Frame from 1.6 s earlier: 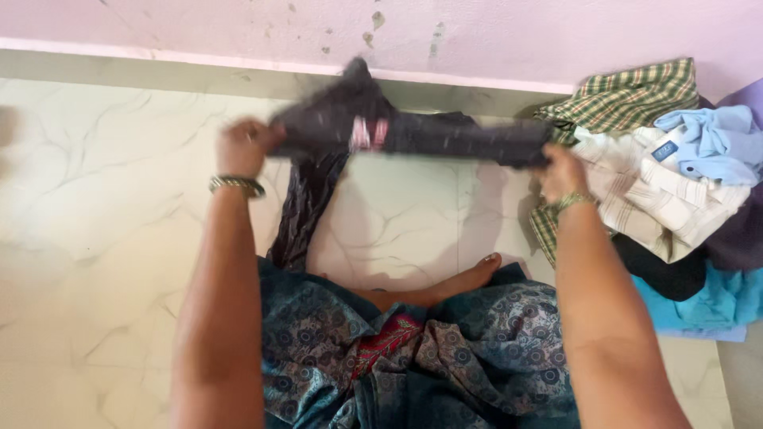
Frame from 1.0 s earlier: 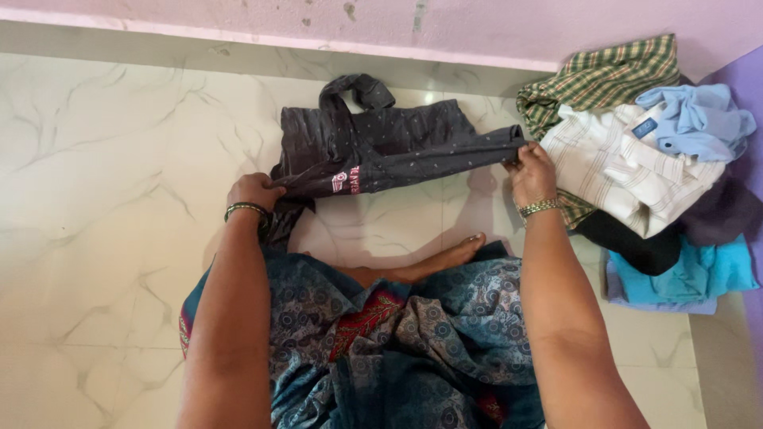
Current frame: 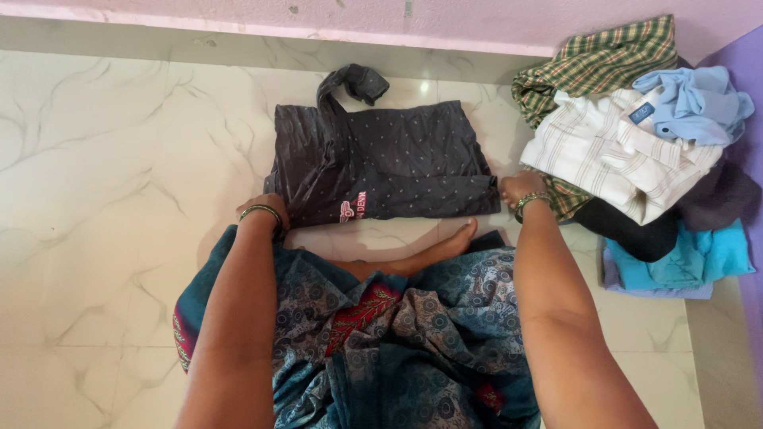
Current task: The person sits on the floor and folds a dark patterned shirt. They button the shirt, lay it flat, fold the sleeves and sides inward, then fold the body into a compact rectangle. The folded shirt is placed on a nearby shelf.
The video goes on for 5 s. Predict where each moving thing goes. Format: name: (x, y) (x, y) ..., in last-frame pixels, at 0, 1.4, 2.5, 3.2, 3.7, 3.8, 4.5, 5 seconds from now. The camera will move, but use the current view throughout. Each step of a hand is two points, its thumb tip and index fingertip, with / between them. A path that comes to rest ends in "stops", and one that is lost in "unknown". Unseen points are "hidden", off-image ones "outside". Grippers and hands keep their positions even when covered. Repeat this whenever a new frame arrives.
dark patterned shirt: (384, 162) (377, 170) (382, 169) (386, 173) (386, 175) (386, 175) (386, 180) (386, 183)
left hand: (286, 226)/(278, 216) (304, 216)/(299, 213) (298, 219)/(295, 214) (340, 240)/(343, 224) (340, 252)/(339, 233) (345, 253)/(339, 239) (260, 222)/(259, 223) (204, 140)/(186, 136)
right hand: (502, 185)/(504, 193) (481, 183)/(490, 173) (480, 167)/(496, 166) (460, 202)/(456, 194) (474, 220)/(491, 198) (475, 225)/(491, 208) (476, 221)/(492, 211) (472, 228)/(490, 221)

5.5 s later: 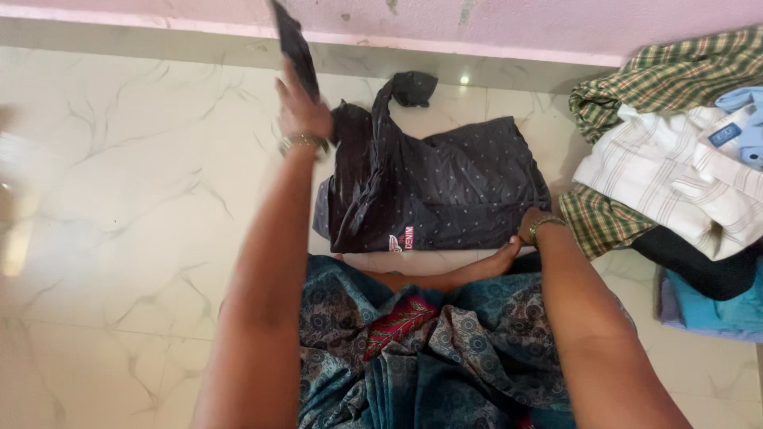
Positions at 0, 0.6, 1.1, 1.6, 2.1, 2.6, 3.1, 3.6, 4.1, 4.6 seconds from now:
dark patterned shirt: (429, 191) (429, 190) (427, 193) (425, 198) (423, 204) (416, 199) (420, 197) (421, 199) (416, 204) (433, 207)
left hand: (315, 103)/(281, 61) (365, 227)/(372, 215) (365, 230)/(367, 214) (367, 216)/(353, 218) (372, 198)/(366, 192) (376, 233)/(369, 176) (374, 236)/(369, 175) (376, 238)/(361, 173) (374, 230)/(362, 174) (363, 204)/(358, 194)
right hand: (519, 237)/(538, 219) (516, 235)/(533, 228) (506, 226)/(540, 210) (515, 235)/(528, 227) (512, 184)/(522, 169) (506, 141)/(513, 134) (477, 157)/(485, 129) (434, 121)/(441, 98) (427, 73)/(426, 65) (506, 96)/(501, 84)

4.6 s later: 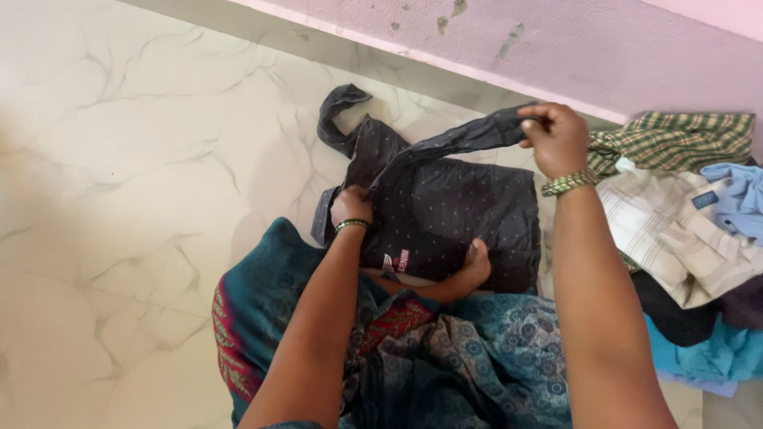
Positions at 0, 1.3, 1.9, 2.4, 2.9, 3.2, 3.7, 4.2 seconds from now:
dark patterned shirt: (436, 216) (436, 206) (435, 207) (431, 211) (432, 212) (430, 205) (422, 190) (419, 191)
left hand: (366, 201)/(363, 191) (377, 216)/(381, 208) (382, 238)/(377, 229) (382, 234)/(380, 229) (393, 249)/(400, 229) (394, 247)/(392, 217) (399, 215)/(401, 211) (397, 223)/(389, 201)
right hand: (526, 124)/(524, 113) (543, 233)/(545, 225) (545, 257)/(547, 254) (536, 247)/(539, 240) (536, 266)/(544, 261) (526, 258)/(536, 248) (509, 228)/(513, 222) (490, 246)/(497, 241)

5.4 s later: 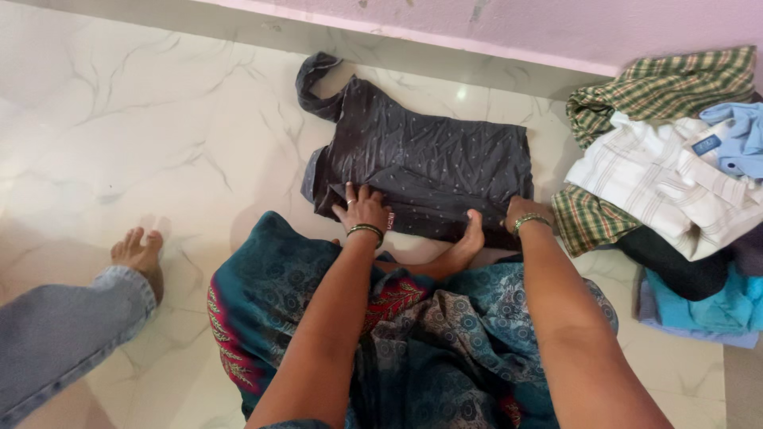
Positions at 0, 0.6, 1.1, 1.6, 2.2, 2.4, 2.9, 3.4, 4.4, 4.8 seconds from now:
left hand: (388, 209)/(380, 194) (346, 182)/(345, 181) (373, 187)/(373, 186) (359, 183)/(351, 183) (348, 190)/(339, 186) (338, 186)/(333, 179) (347, 195)/(332, 188) (337, 185)/(327, 182) (410, 214)/(398, 184) (414, 221)/(392, 174)
right hand: (507, 223)/(518, 204) (505, 224)/(515, 206) (506, 228)/(516, 205) (509, 225)/(516, 205) (499, 227)/(515, 205) (496, 228)/(516, 204) (497, 229)/(516, 205) (505, 230)/(516, 205) (493, 232)/(516, 207) (501, 232)/(515, 207)

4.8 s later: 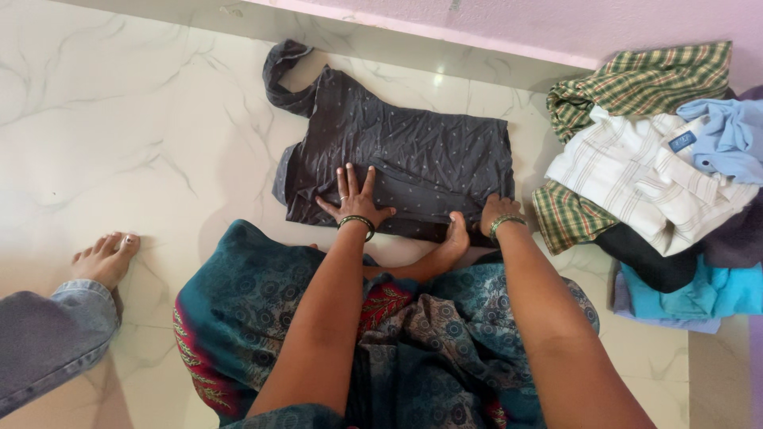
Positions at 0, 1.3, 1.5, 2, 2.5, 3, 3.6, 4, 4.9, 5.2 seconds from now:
dark patterned shirt: (403, 170) (401, 180) (401, 179) (402, 179) (396, 181) (399, 181) (404, 179) (408, 184) (394, 192) (393, 193)
left hand: (395, 216)/(371, 169) (398, 233)/(361, 178) (399, 234)/(361, 177) (348, 158)/(336, 150) (283, 101)/(276, 97) (255, 25)/(280, 22) (349, 63)/(347, 22) (331, 229)/(347, 225) (320, 241)/(334, 239) (314, 240)/(330, 237)
right hand: (483, 225)/(496, 200) (485, 232)/(496, 200) (487, 230)/(496, 201) (485, 227)/(496, 201) (481, 230)/(493, 206) (479, 233)/(491, 206) (481, 228)/(492, 202) (480, 220)/(493, 200) (457, 144)/(445, 115) (474, 149)/(468, 146)

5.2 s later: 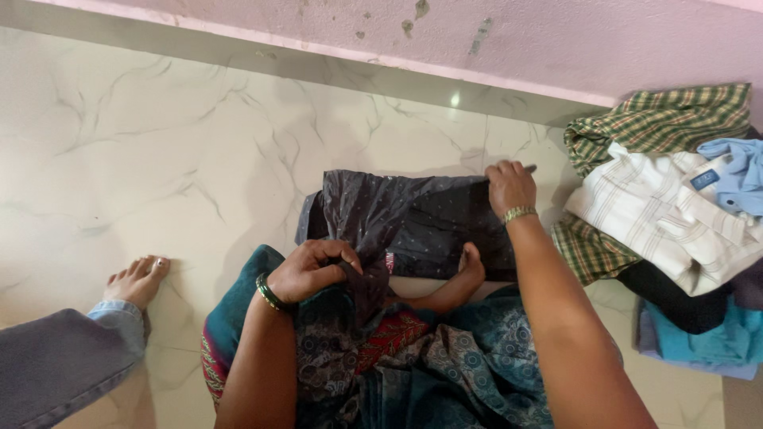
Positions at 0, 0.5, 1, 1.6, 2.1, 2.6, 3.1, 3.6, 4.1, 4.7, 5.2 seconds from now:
dark patterned shirt: (415, 225) (419, 235) (420, 243) (416, 247) (422, 242) (425, 234) (422, 232) (423, 232) (422, 232) (417, 228) (413, 230)
left hand: (339, 274)/(354, 271) (349, 289)/(363, 286) (365, 231)/(376, 223) (392, 282)/(389, 246) (357, 243)/(359, 229) (349, 221)/(360, 218) (342, 221)/(349, 210) (385, 215)/(384, 211) (381, 270)/(396, 224) (365, 232)/(384, 215) (370, 232)/(384, 215)
right hand: (495, 180)/(489, 176) (511, 211)/(503, 207) (456, 230)/(459, 222) (471, 252)/(465, 240) (541, 232)/(542, 228) (562, 205)/(562, 215) (546, 198)/(544, 196) (532, 199)/(530, 201) (534, 199)/(531, 199) (526, 206)/(524, 207) (500, 214)/(501, 209)

